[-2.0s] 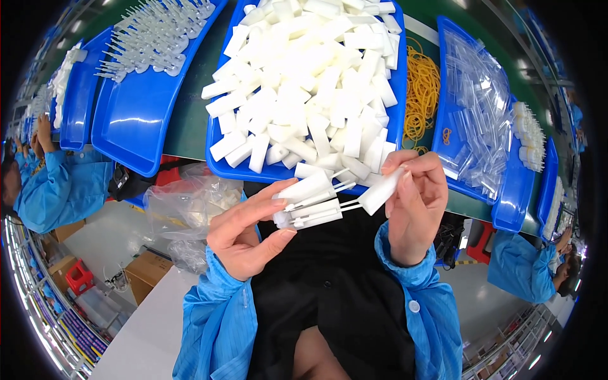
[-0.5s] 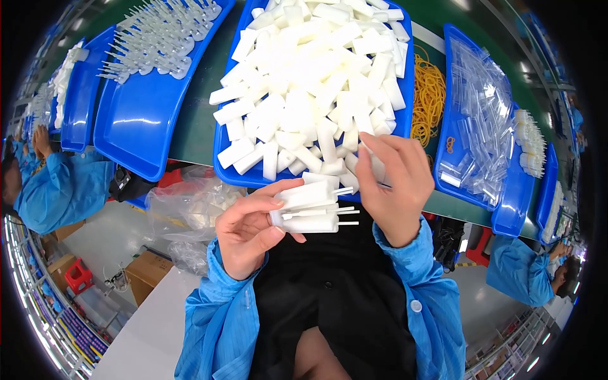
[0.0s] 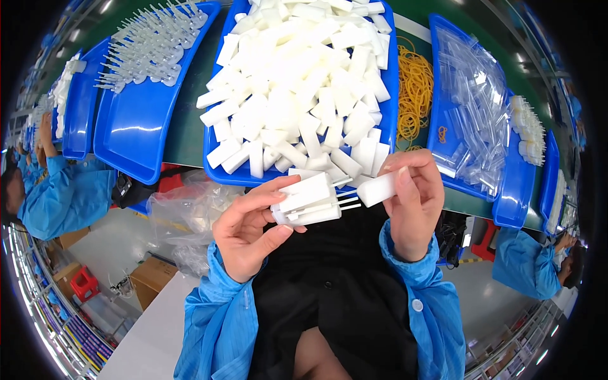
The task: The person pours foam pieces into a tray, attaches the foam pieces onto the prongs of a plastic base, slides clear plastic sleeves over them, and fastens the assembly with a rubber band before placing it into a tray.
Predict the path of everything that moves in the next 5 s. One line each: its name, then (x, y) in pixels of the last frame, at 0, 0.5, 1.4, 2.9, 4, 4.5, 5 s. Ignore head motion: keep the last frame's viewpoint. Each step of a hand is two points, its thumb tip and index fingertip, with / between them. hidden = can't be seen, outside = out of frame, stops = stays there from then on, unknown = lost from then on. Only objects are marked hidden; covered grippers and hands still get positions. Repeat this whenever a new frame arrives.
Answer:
pronged plastic base with white foam pieces: (308, 200) (311, 206) (313, 206) (348, 213) (354, 215) (343, 216) (339, 218)
white foam piece: (379, 189) (382, 198) (358, 199) hidden hidden hidden hidden
clear plastic sleeve: hidden hidden hidden (440, 163) (416, 216) (393, 225) (384, 225)
left hand: (290, 231)/(283, 194) (296, 236)/(287, 201) (302, 240)/(291, 206) (325, 236)/(328, 194) (330, 235)/(342, 203) (316, 232)/(327, 207) (312, 231)/(328, 217)
right hand: (396, 172)/(393, 167) (397, 183)/(399, 175) (379, 186)/(370, 179) (434, 174)/(446, 158) (423, 220)/(420, 210) (410, 229)/(407, 215) (391, 225)/(392, 212)

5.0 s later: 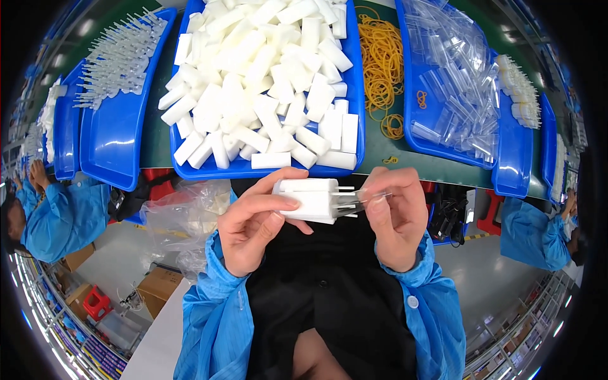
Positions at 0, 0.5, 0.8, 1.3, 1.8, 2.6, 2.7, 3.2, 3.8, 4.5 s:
pronged plastic base with white foam pieces: (307, 200) (289, 194) (286, 193) (287, 191) (291, 199) (302, 197) (303, 200) (307, 204) (318, 209) (316, 203)
clear plastic sleeve: (359, 202) (335, 208) (329, 211) (338, 204) (338, 213) (341, 198) (341, 200) (341, 204) (326, 219) (321, 214)
left hand: (280, 217)/(295, 200) (306, 227)/(301, 207) (306, 225)/(301, 208) (300, 216)/(299, 205) (295, 223)/(296, 209) (276, 218)/(279, 186) (277, 222)/(279, 192) (291, 230)/(289, 182) (303, 234)/(303, 183) (282, 214)/(298, 181)
right hand: (367, 202)/(367, 187) (344, 214)/(352, 197) (339, 219)/(344, 203) (340, 215)/(350, 199) (346, 222)/(355, 207) (369, 191)/(354, 177) (370, 193)/(358, 179) (363, 213)/(359, 191) (349, 227)/(352, 207) (421, 148)/(432, 132)

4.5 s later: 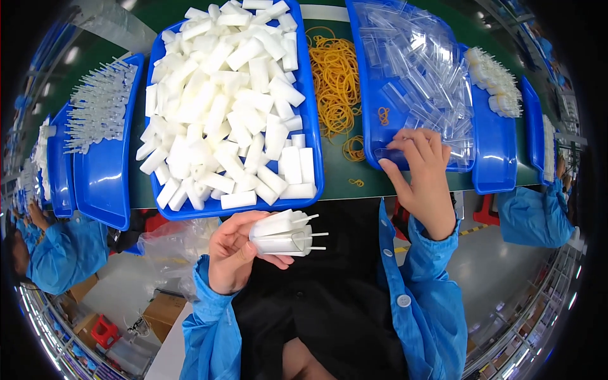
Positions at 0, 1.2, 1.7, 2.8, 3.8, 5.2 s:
pronged plastic base with white foam pieces: (282, 234) (267, 239) (260, 240) (251, 231) (271, 246) (272, 232)
clear plastic sleeve: (393, 157) (312, 235) (301, 240) (297, 231) (290, 253) (279, 242)
left hand: (252, 247)/(265, 215) (256, 264)/(251, 243) (263, 261)/(258, 247) (252, 257)/(249, 246) (265, 273)/(253, 224) (242, 248)/(251, 204)
right hand: (386, 165)/(397, 148) (328, 230)/(328, 217) (310, 238)/(309, 225) (309, 235)/(313, 222) (308, 251)/(307, 234) (401, 99)/(407, 94)

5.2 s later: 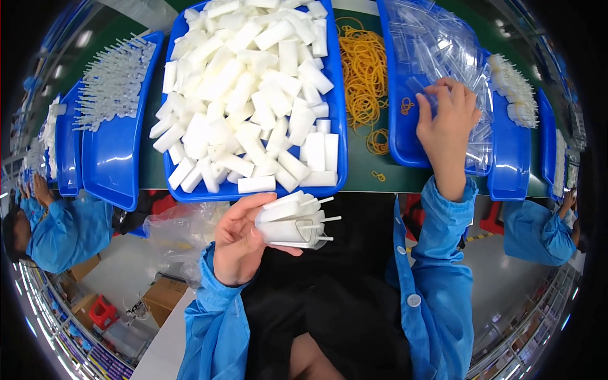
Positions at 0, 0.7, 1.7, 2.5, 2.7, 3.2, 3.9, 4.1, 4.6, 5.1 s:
pronged plastic base with white foam pieces: (290, 220) (288, 219) (285, 229) (270, 226) (265, 224) (268, 224) (275, 228) (278, 231) (281, 231) (293, 237)
clear plastic sleeve: (425, 93) (382, 189) (339, 226) (307, 237) (302, 236) (315, 229) (314, 233) (311, 237) (315, 230) (299, 247)
left hand: (258, 235)/(269, 190) (263, 239)/(263, 191) (275, 258)/(269, 225) (285, 251)/(279, 239) (285, 247)/(276, 236) (280, 248)/(272, 235) (271, 255)/(260, 235) (274, 258)/(263, 238) (270, 259)/(259, 218) (283, 262)/(275, 215)
right hand: (425, 97)/(432, 93) (408, 185)/(396, 175) (365, 218)/(355, 206) (327, 236)/(321, 223) (326, 237)/(318, 222) (330, 232)/(340, 215) (330, 234)/(341, 218) (325, 241)/(334, 227) (337, 230)/(334, 212) (320, 252)/(326, 236)

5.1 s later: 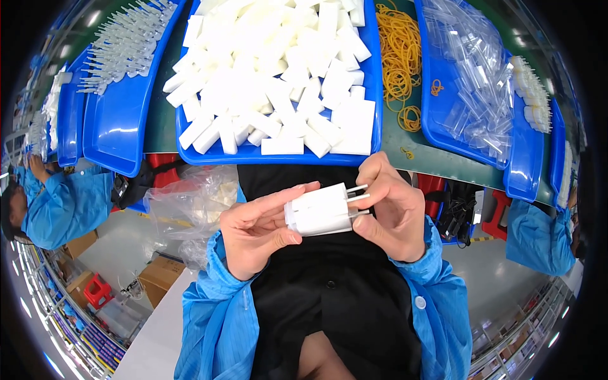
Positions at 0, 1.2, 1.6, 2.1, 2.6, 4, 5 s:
pronged plastic base with white foam pieces: (318, 210) (325, 191) (309, 194) (304, 194) (306, 193) (287, 191) (280, 192)
clear plastic sleeve: (326, 221) (332, 204) hidden hidden hidden hidden hidden
clear plastic sleeve: hidden (444, 138) (388, 188) (385, 205) (381, 185) (334, 200) (325, 206)
left hand: (305, 238)/(301, 184) (298, 213)/(300, 179) (292, 227)/(289, 191) (291, 226)/(286, 195) (293, 227)/(288, 197) (298, 220)/(296, 207) (302, 219)/(298, 211)
right hand: (349, 228)/(357, 211) (454, 151)/(444, 132) (405, 189)/(396, 172) (400, 194)/(397, 185) (409, 188)/(395, 166) (354, 206)/(357, 185) (350, 215)/(347, 195)

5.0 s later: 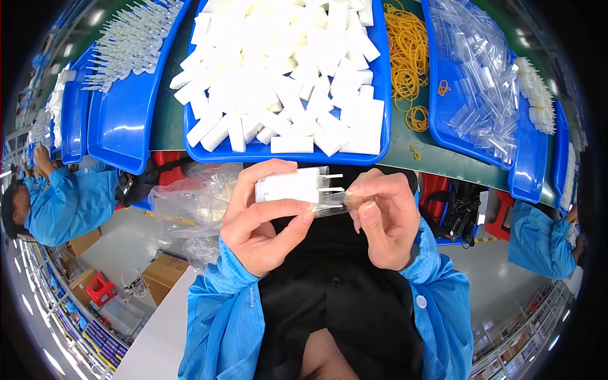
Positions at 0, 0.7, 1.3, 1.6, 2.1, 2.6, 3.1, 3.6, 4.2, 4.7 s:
pronged plastic base with white foam pieces: (290, 189) (314, 197) (318, 198) (325, 209) (328, 200) (331, 207) (331, 199) (325, 198) (325, 184) (318, 194)
clear plastic sleeve: (335, 203) (346, 203) (356, 199) (349, 220) (337, 211) (338, 223) hidden hidden hidden hidden
clear plastic sleeve: hidden hidden hidden hidden hidden (466, 96) (459, 102) (459, 92) (412, 181) (388, 193)
left hand: (312, 216)/(309, 208) (306, 229)/(293, 181) (308, 237)/(299, 175) (311, 250)/(308, 185) (317, 233)/(310, 177) (299, 221)/(307, 175) (300, 198)/(311, 174) (292, 195)/(305, 171) (306, 215)/(304, 182) (312, 233)/(296, 200)
right hand: (360, 212)/(358, 192) (363, 201)/(365, 187) (375, 203)/(375, 180) (362, 235)/(373, 209) (355, 222)/(366, 200) (465, 99)/(479, 102) (464, 109)/(472, 100) (457, 98)/(464, 86) (422, 183)/(417, 167) (406, 190)/(406, 174)

